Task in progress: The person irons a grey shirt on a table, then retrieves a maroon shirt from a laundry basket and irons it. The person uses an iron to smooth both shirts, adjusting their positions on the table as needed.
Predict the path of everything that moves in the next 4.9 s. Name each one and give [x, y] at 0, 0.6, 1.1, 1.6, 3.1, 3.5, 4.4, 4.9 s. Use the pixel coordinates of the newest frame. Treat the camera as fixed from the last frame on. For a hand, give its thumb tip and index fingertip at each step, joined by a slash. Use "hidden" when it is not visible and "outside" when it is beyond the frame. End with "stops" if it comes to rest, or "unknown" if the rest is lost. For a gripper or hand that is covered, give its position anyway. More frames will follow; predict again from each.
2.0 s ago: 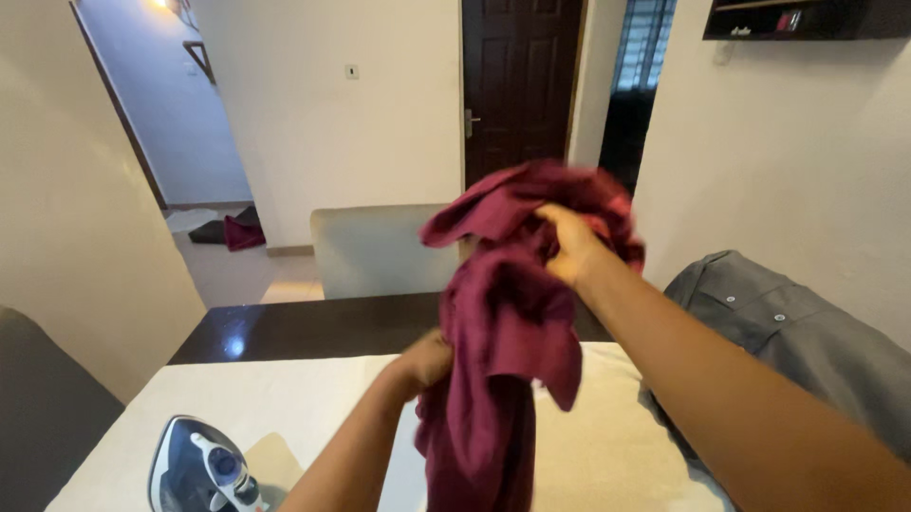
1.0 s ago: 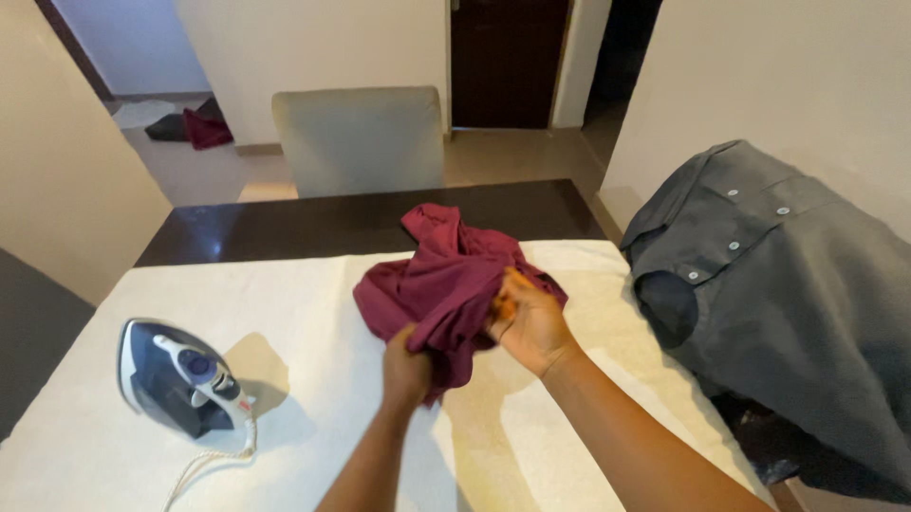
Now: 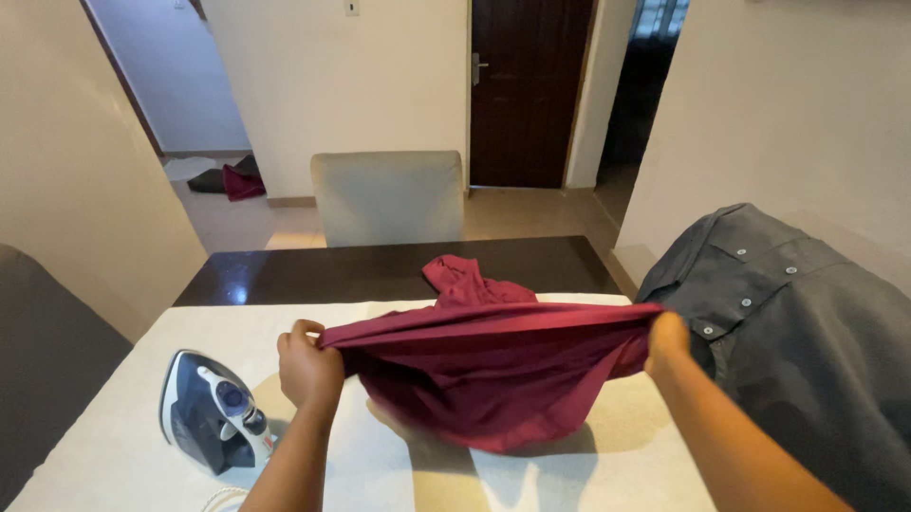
maroon short-sleeved shirt: [484, 363] [493, 369] [474, 235] [455, 136] [471, 412] [461, 401] [466, 376] [473, 381]
left hand: [323, 349]/[321, 335] [325, 372]/[338, 374] [301, 165]/[322, 165] outside [355, 448]/[349, 445] [356, 428]/[351, 411] [360, 343]/[359, 328] [338, 331]/[337, 336]
right hand: [637, 300]/[627, 297] [651, 365]/[651, 363] [672, 126]/[646, 122] [669, 33]/[659, 17] [602, 425]/[611, 431] [571, 386]/[572, 345] [571, 330]/[551, 307] [625, 302]/[627, 298]

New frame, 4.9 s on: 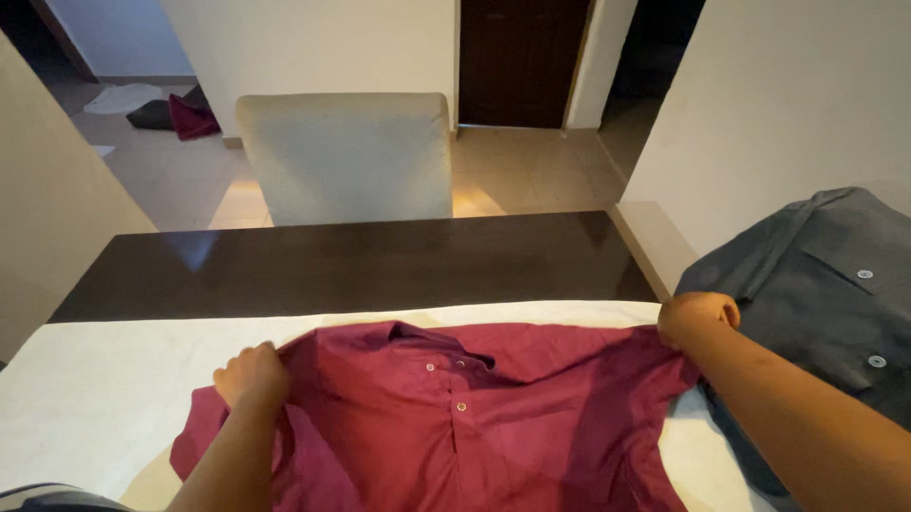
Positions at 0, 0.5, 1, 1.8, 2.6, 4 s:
maroon short-sleeved shirt: [455, 441] [458, 411] [460, 418] [460, 428] outside outside
left hand: [272, 366]/[272, 369] [285, 307]/[282, 296] [428, 356]/[435, 334] [367, 366]/[342, 336] outside/[335, 507] outside
right hand: [665, 334]/[666, 324] [563, 283]/[563, 283] [461, 358]/[446, 326] [449, 337]/[450, 321] [566, 492]/[551, 477] outside

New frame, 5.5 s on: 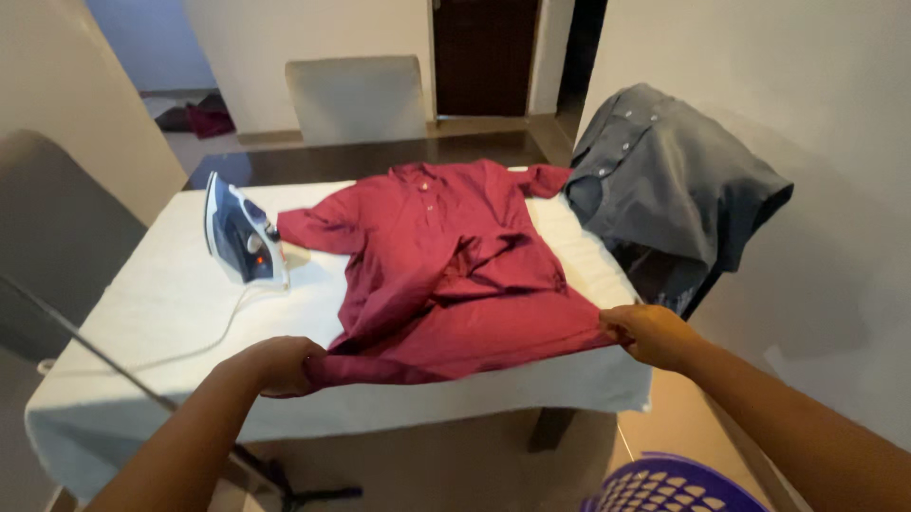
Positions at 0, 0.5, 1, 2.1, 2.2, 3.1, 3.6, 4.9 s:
maroon short-sleeved shirt: [448, 277] [459, 317] [454, 278] [440, 272] [441, 272] [475, 270] [457, 268] [454, 273]
left hand: [301, 390]/[325, 375] [313, 506]/[324, 490] [363, 371]/[364, 367] [405, 319]/[411, 320] [421, 338]/[426, 337] [399, 281]/[397, 286] [385, 284]/[387, 276] [357, 298]/[365, 288]
right hand: [625, 341]/[612, 329] [658, 441]/[639, 432] [573, 339]/[562, 341] [529, 306]/[526, 292] [532, 297]/[529, 289] [581, 270]/[584, 263] [549, 299]/[535, 293] [519, 292]/[514, 283]

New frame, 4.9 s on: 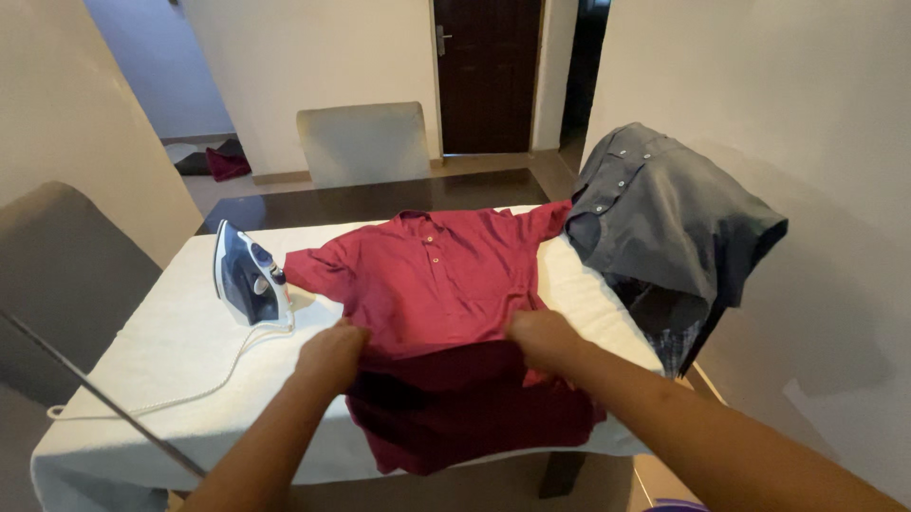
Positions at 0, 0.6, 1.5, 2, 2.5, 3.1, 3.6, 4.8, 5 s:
maroon short-sleeved shirt: [448, 324] [455, 379] [449, 351] [443, 335] [443, 327] [442, 270] [445, 266] [446, 313] [447, 317]
left hand: [351, 351]/[359, 341] [310, 467]/[340, 414] [335, 424]/[338, 414] [338, 337]/[340, 334] [358, 314]/[348, 311] [360, 245]/[363, 258] [335, 236]/[337, 249] [350, 345]/[351, 368] [340, 353]/[342, 364]
right hand: [515, 342]/[510, 334] [618, 408]/[604, 402] [596, 396]/[584, 391] [551, 331]/[545, 327] [528, 293]/[532, 275] [506, 223]/[498, 235] [538, 217]/[538, 218] [545, 321]/[552, 321] [561, 333]/[572, 329]

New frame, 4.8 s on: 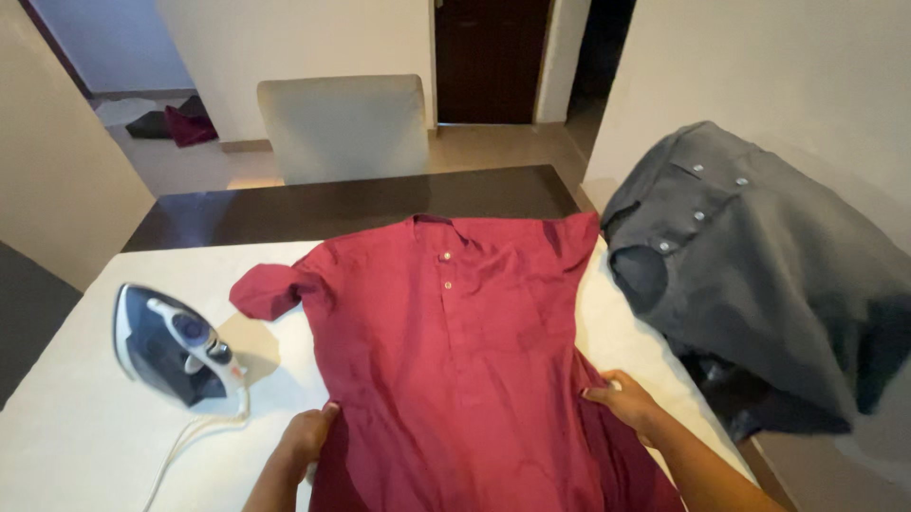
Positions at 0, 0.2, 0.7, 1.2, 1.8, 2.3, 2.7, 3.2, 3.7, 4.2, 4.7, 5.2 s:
maroon short-sleeved shirt: [458, 370] [461, 382] [460, 406] [459, 419] [457, 407] [454, 363] [458, 334] [453, 309] [451, 297] [448, 296] [451, 291] [447, 286]
left hand: [334, 407]/[336, 433] [321, 426]/[325, 438] [306, 469]/[319, 480] [284, 483]/[274, 495] [295, 472]/[291, 483] [328, 380]/[306, 373] [336, 327]/[330, 311] [347, 279]/[338, 260] [358, 259]/[356, 245] [349, 246]/[351, 246] [353, 238]/[351, 244] [352, 232]/[349, 240]
right hand: [589, 393]/[596, 388] [613, 416]/[626, 407] [660, 448]/[658, 454] [661, 465]/[672, 466] [644, 443]/[647, 420] [602, 377]/[599, 352] [587, 304]/[599, 280] [528, 253]/[524, 238] [528, 244]/[527, 235] [528, 229]/[527, 229] [509, 225]/[510, 226] [473, 222]/[474, 222]

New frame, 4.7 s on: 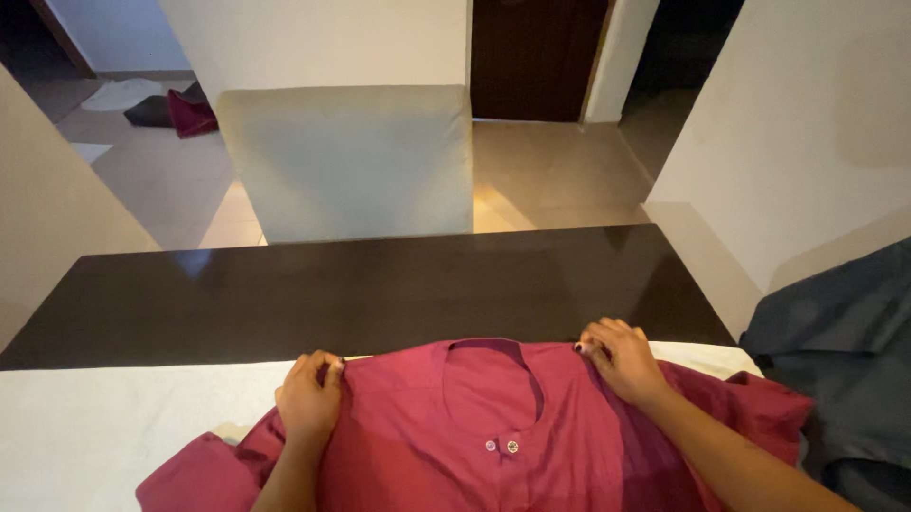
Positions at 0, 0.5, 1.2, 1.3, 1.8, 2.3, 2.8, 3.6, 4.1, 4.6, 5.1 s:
maroon short-sleeved shirt: [491, 466] [486, 462] [486, 487] [486, 490] [495, 507] outside [514, 501] [489, 473] [489, 455] [475, 438] [483, 445]
left hand: [336, 359]/[333, 366] [334, 353]/[331, 362] [327, 351]/[321, 350] [334, 349]/[327, 341] [473, 444]/[469, 428] [469, 409]/[470, 388] [496, 435]/[486, 384] outside/[669, 451] [653, 484]/[639, 414] [638, 470]/[624, 442] [639, 430]/[625, 403]
right hand: [584, 346]/[585, 346] [527, 340]/[528, 338] [475, 437]/[477, 423] [476, 451]/[477, 424] [473, 444]/[484, 416] [482, 424]/[490, 390] [620, 381]/[617, 341] [713, 447]/[724, 404] [697, 441]/[701, 407] [691, 415]/[685, 386] [785, 380]/[778, 352]

